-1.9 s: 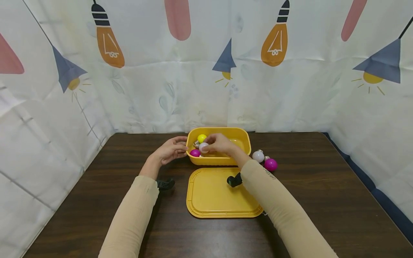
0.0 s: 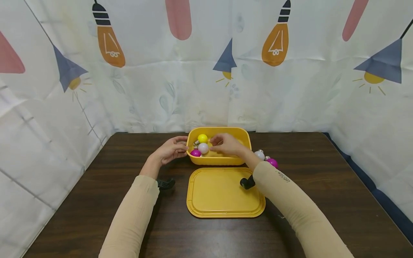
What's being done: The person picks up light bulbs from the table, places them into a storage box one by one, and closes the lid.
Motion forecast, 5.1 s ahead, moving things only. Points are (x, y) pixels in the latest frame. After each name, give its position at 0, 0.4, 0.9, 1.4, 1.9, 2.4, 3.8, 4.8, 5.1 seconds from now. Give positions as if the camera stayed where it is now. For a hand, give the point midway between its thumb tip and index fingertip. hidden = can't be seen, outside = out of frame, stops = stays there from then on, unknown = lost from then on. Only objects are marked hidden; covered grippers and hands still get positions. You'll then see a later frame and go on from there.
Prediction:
right hand: (204, 147) (207, 146) (212, 144) (218, 141) (224, 140) (232, 139) (255, 144) (267, 150) (269, 152)

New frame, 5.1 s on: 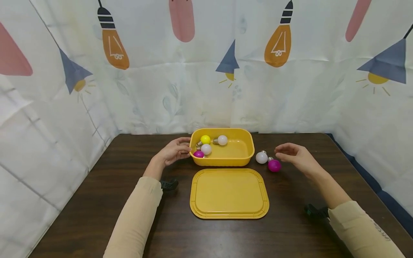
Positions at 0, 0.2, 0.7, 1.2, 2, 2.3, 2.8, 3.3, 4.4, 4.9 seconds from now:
magenta light bulb: (274, 165) (274, 165) (274, 165) (273, 164) (273, 164) (274, 163) (274, 161) (275, 158) (276, 152) (273, 149)
right hand: (272, 152) (273, 154) (272, 159) (269, 162) (269, 164) (269, 163) (270, 160) (272, 157) (273, 150) (271, 148)

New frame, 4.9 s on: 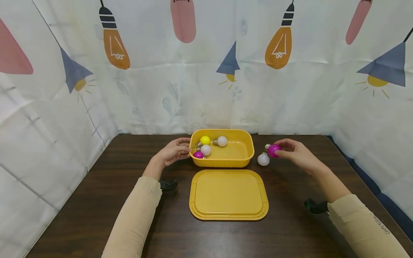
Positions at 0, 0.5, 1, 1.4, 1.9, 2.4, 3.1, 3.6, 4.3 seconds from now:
magenta light bulb: (274, 150) (271, 147) (269, 145) (266, 143) (261, 142) (257, 141) (250, 141) (244, 141) (237, 142)
right hand: (271, 149) (268, 146) (266, 144) (263, 142) (257, 141) (253, 140) (246, 140) (241, 140) (232, 141)

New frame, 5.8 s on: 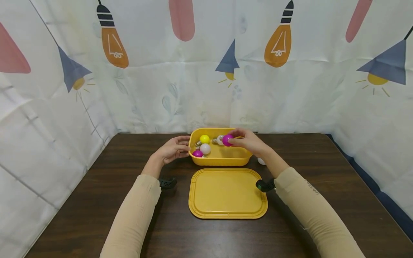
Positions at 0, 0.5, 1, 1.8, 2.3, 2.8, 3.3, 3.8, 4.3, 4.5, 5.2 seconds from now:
magenta light bulb: (228, 140) (225, 141) (222, 141) (218, 143) (217, 143) (215, 144) (215, 145) (215, 147) stops
right hand: (222, 139) (220, 140) (216, 140) (213, 141) (211, 142) (209, 144) (210, 145) (209, 146) (208, 148) (209, 147) (212, 146)

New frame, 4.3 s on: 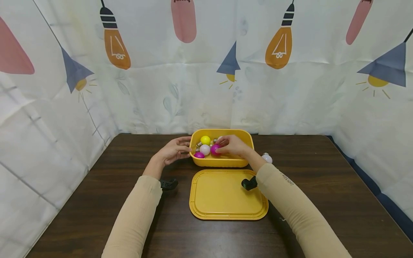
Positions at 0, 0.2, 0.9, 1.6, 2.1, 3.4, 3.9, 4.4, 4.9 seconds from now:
right hand: (209, 149) (210, 148) (213, 147) (217, 146) (221, 144) (233, 144) (238, 145) (244, 146) (252, 147)

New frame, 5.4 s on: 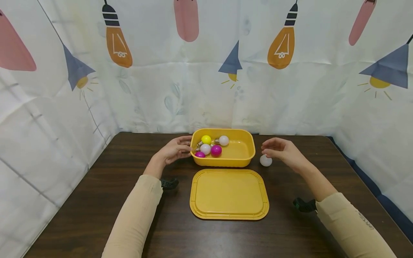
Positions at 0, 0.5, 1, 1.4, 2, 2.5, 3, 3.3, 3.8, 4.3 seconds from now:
right hand: (259, 149) (264, 150) (266, 153) (265, 156) (261, 156) stops

